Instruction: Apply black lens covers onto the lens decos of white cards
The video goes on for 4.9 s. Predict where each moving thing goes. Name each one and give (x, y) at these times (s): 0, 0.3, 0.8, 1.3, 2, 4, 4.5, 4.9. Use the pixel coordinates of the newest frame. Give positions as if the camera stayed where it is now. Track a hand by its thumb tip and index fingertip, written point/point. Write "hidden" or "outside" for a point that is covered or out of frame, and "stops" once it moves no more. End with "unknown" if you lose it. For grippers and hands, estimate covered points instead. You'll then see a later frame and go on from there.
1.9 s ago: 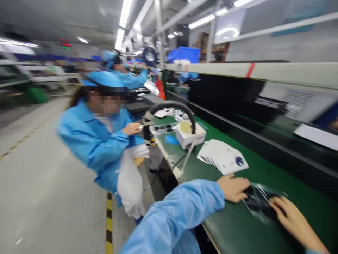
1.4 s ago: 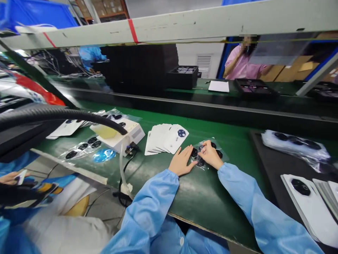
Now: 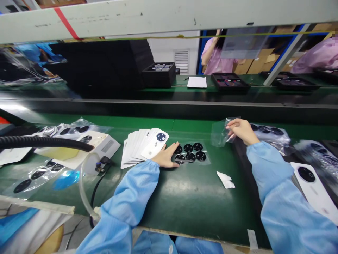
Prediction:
sheet of black lens covers: (190, 153) (193, 148) (188, 149) (195, 145) stops
clear plastic film: (224, 132) (229, 131) (232, 141) (235, 145) (242, 149) hidden hidden hidden
left hand: (179, 165)/(179, 143) (184, 160)/(184, 140) (190, 161)/(184, 140) (207, 156)/(191, 138) (204, 153)/(195, 139) unknown
right hand: (226, 125)/(228, 125) (236, 125)/(235, 122) (245, 134)/(243, 130) (252, 138)/(249, 135) (263, 144)/(261, 140) unknown

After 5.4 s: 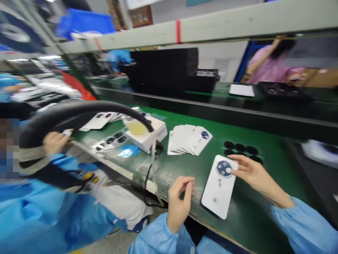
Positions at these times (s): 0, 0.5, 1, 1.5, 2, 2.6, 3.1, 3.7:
white card with lens deco: (220, 186) (226, 205) stops
blue protective film: (224, 169) (227, 184) (227, 184) (226, 185) (227, 186) (207, 210) (186, 169) (184, 165)
left hand: (191, 184)/(195, 182) (226, 176)/(226, 178) (226, 176)/(226, 178) (224, 176)/(225, 179) (223, 181)/(224, 186) (199, 200)/(200, 206) (184, 167)/(183, 166) (218, 195)/(217, 181)
right hand: (230, 169)/(228, 158) (228, 197)/(227, 172) (225, 199)/(230, 168) (225, 199)/(234, 167) (224, 199)/(231, 168) (226, 197)/(232, 170) (228, 194)/(229, 173) (228, 198)/(230, 174)

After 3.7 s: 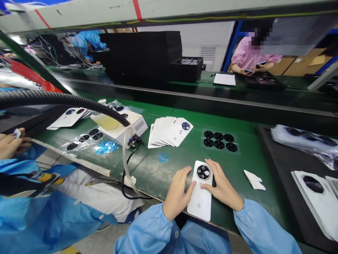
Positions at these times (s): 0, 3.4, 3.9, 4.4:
white card with lens deco: (201, 190) (68, 197) (74, 199) (158, 215)
left hand: (192, 182)/(192, 169) (41, 192)/(52, 188) (51, 192)/(60, 189) (162, 195)/(158, 180)

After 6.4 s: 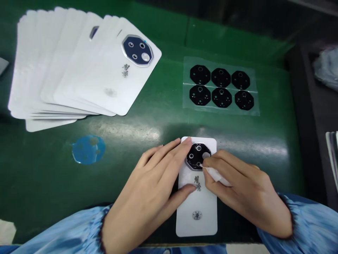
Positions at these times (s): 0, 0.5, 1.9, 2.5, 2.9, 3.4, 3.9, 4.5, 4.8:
small white wiping cloth: (217, 176) (212, 170) (268, 140) (214, 180) (208, 178) (250, 157) (211, 169) (205, 166) (278, 138)
left hand: (191, 183)/(194, 144) (191, 181)/(194, 144) (189, 181)/(189, 143) (189, 180)/(190, 144) (188, 177)/(188, 142) (190, 181)/(190, 143) stops
right hand: (211, 169)/(205, 171) (205, 171)/(203, 179) (257, 131)/(260, 134) (203, 173)/(199, 167) (205, 171)/(201, 177) (229, 150)/(230, 151) (202, 160)/(197, 161) (197, 157)/(193, 162) (256, 127)/(259, 129)

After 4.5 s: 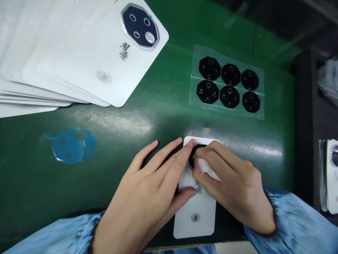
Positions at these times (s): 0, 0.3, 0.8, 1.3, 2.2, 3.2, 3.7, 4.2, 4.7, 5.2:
sheet of black lens covers: (230, 85) (230, 85) (230, 85) (230, 85) (231, 85) (224, 90) (230, 86) (255, 94) (243, 87) (243, 87)
white card with lens deco: (198, 188) (199, 188) (200, 187) (226, 197) stops
small white wiping cloth: (206, 168) (283, 145) (264, 142) (254, 144) stops
white card with black lens cover: (333, 175) (333, 175) (333, 175) (333, 175) (333, 175) (337, 178) outside outside outside outside
black lens cover: (208, 92) (208, 92) (208, 92) (208, 92) hidden hidden hidden (222, 82) (181, 97) (179, 102)
left hand: (192, 183)/(194, 146) (190, 183)/(194, 145) (187, 181)/(193, 144) (224, 146)/(229, 129) (247, 109)/(240, 101) (280, 113)/(250, 95) (270, 112)/(264, 96) outside/(274, 95) (220, 116)/(197, 90) (227, 134)/(202, 98)
right hand: (202, 160)/(198, 165) (266, 133)/(268, 135) (259, 139)/(262, 134) (283, 133)/(291, 115) (244, 124)/(272, 94) (326, 188)/(337, 184) unknown

